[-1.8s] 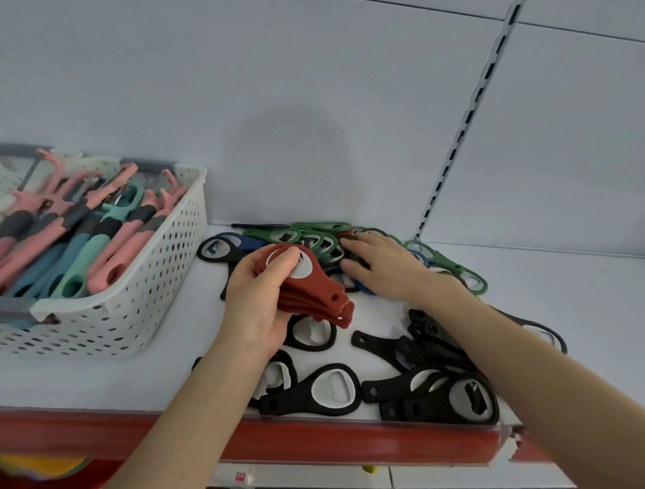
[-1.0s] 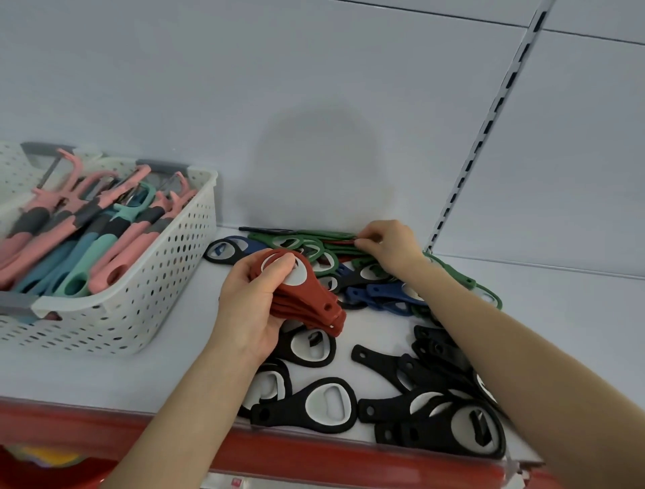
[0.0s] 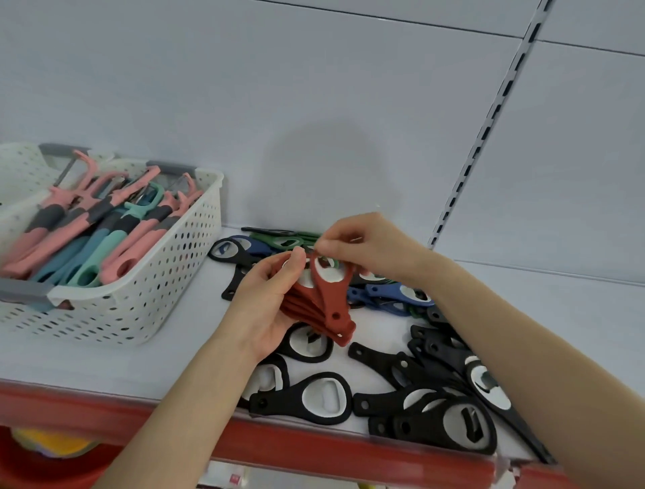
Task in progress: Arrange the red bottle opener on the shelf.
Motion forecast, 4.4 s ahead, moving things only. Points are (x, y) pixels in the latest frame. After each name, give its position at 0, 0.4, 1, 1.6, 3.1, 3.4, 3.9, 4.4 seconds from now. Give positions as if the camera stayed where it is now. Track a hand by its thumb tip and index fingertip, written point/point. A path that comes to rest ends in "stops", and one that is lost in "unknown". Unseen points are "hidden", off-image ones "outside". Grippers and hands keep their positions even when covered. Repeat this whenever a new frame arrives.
stack of red bottle openers: (310, 305) (310, 297) (307, 290) (306, 290) (415, 289) outside outside outside
red bottle opener: (332, 283) (307, 281) (302, 277) (301, 276) hidden hidden hidden hidden
left hand: (305, 247)/(313, 254) (307, 264)/(311, 255) (301, 260)/(301, 251) (299, 259)/(298, 251) (415, 259)/(383, 234) outside/(612, 303) outside outside
right hand: (315, 245)/(316, 255) (347, 254)/(344, 249) (354, 252)/(359, 245) (356, 250)/(359, 244) (422, 326)/(401, 314) outside outside outside

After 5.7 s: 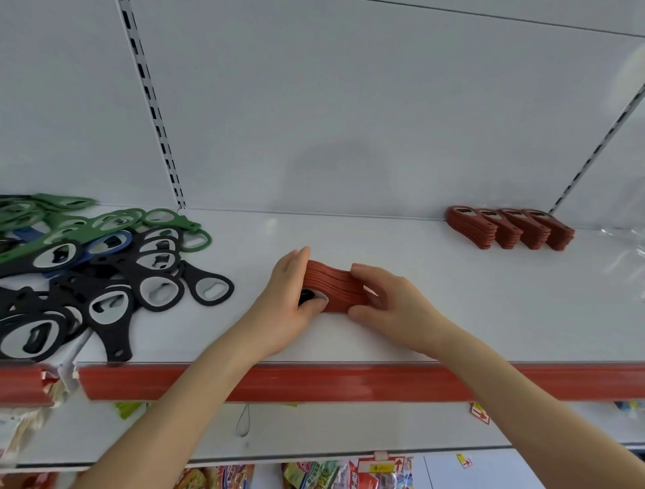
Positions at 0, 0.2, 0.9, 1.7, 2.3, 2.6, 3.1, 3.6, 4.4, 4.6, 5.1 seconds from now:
stack of red bottle openers: (334, 287) (333, 281) (326, 283) (336, 257) (354, 250) (358, 252) (362, 261) (369, 281) (384, 274) stops
small stack of red bottle openers: hidden hidden hidden hidden hidden hidden hidden (431, 235) (445, 222) stops
left hand: (326, 290)/(308, 236) (323, 285)/(306, 231) (322, 293)/(323, 254) (317, 197)/(328, 202) (334, 183)/(350, 199) (337, 186)/(357, 201) (337, 189)/(366, 209) (341, 213)/(360, 226) (359, 211)/(373, 222) stops
right hand: (350, 309)/(346, 270) (350, 304)/(346, 262) (337, 304)/(332, 273) (344, 245)/(322, 280) (364, 250)/(371, 248) (356, 259)/(376, 251) (365, 273)/(384, 263) (439, 260)/(444, 260) (451, 242)/(462, 237) (451, 236)/(463, 230) (453, 241)/(465, 236)

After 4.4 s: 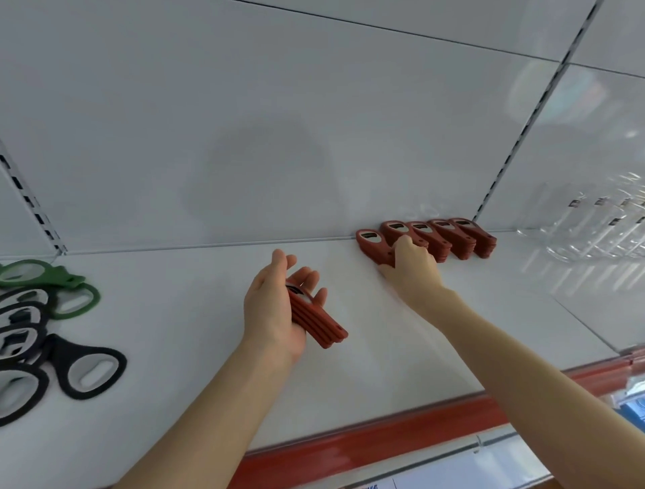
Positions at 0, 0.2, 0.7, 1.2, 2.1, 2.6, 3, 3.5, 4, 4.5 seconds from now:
stack of red bottle openers: (315, 317) (315, 317) (315, 319) (313, 320) (312, 318) (312, 319) (313, 320) (312, 319) (310, 316) (318, 282)
small stack of red bottle openers: (376, 248) (374, 242) (375, 241) (375, 242) (377, 240) (374, 243) (375, 242) (375, 243) (376, 235) (376, 235)
left hand: (281, 247)/(299, 258) (281, 246)/(299, 257) (282, 249)/(298, 260) (281, 251)/(297, 261) (281, 249)/(295, 267) (282, 249)/(296, 267) (284, 250)/(298, 267) (284, 250)/(296, 267) (276, 246)/(292, 267) (279, 220)/(314, 237)
right hand: (386, 264)/(397, 258) (386, 256)/(397, 248) (389, 261)/(399, 255) (391, 248)/(403, 262) (389, 258)/(403, 261) (395, 246)/(407, 258) (393, 250)/(405, 256) (389, 247)/(404, 257) (386, 242)/(397, 256) (329, 299)/(324, 298)

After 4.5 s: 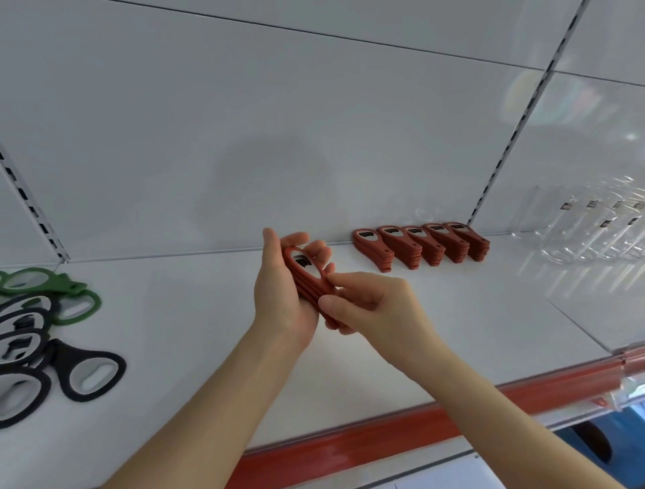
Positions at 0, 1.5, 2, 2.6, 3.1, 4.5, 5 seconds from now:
stack of red bottle openers: (310, 285) (407, 258) (381, 265) (388, 262) (380, 279) (352, 267) (398, 261)
red bottle opener: (310, 272) (438, 221) (422, 233) stops
red bottle opener: hidden hidden hidden hidden (383, 271) (374, 239) (374, 239)
left hand: (272, 226)/(307, 242) (396, 239)/(407, 230) (371, 246)/(380, 236) (374, 243)/(380, 235) (368, 256)/(379, 249) (336, 246)/(345, 238) (389, 231)/(404, 225)
right hand: (321, 301)/(315, 300) (452, 233)/(447, 242) (441, 236)/(440, 241) (411, 248)/(419, 264) (398, 276)/(405, 292) (382, 246)/(384, 260) (424, 264)/(430, 279)

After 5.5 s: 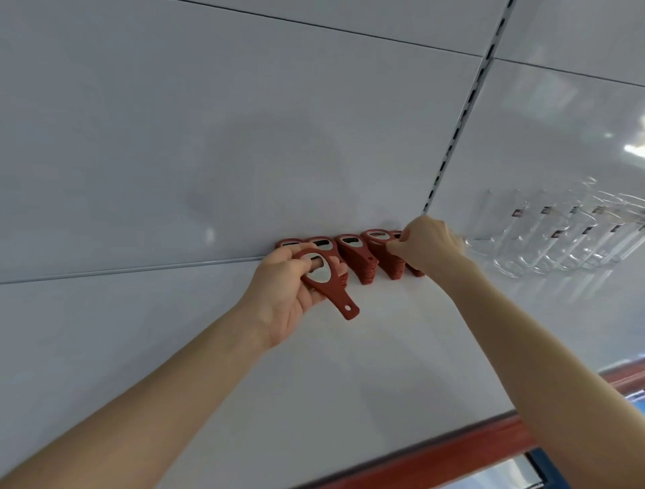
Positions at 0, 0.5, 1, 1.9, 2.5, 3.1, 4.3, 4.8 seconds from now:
stack of red bottle openers: (330, 283) (333, 287) (351, 283) hidden hidden hidden hidden hidden
small stack of red bottle openers: (289, 245) (289, 245) (289, 245) (289, 245) (289, 245) (293, 262) (286, 262) (288, 261)
red bottle opener: (401, 239) (406, 242) (412, 246) hidden hidden hidden hidden hidden
red bottle opener: (330, 283) (333, 287) (350, 283) (406, 242) stops
left hand: (314, 258)/(328, 244) (317, 259)/(331, 247) (334, 258)/(345, 247) (379, 327)/(376, 295) (372, 328)/(368, 300) (282, 278)/(279, 266) (279, 280)/(281, 255) (278, 279)/(279, 243)
right hand: (398, 243)/(407, 252) (390, 237)/(392, 249) (361, 311)/(357, 307) (422, 249)/(423, 256) (417, 242)/(423, 240) (305, 287)/(321, 298) (302, 271)/(317, 285) (297, 277)/(315, 286)

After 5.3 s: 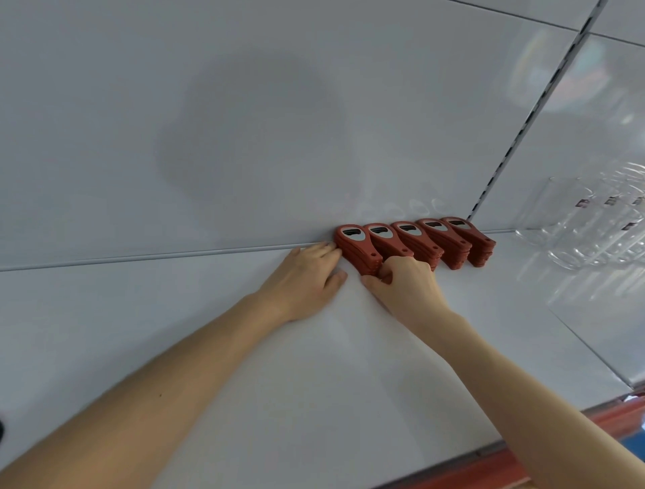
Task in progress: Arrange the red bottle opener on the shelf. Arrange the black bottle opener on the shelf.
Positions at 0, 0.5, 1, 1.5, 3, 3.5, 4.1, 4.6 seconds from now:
small stack of red bottle openers: (359, 249) (360, 249) (360, 249) (360, 249) (382, 302) hidden hidden hidden
left hand: (345, 266)/(340, 245) (342, 267)/(340, 243) (340, 265)/(341, 243) (343, 265)/(341, 256) outside unknown
right hand: (366, 270)/(380, 279) (365, 270)/(382, 280) (366, 266)/(380, 277) (369, 254)/(381, 272) (82, 474)/(54, 364) unknown

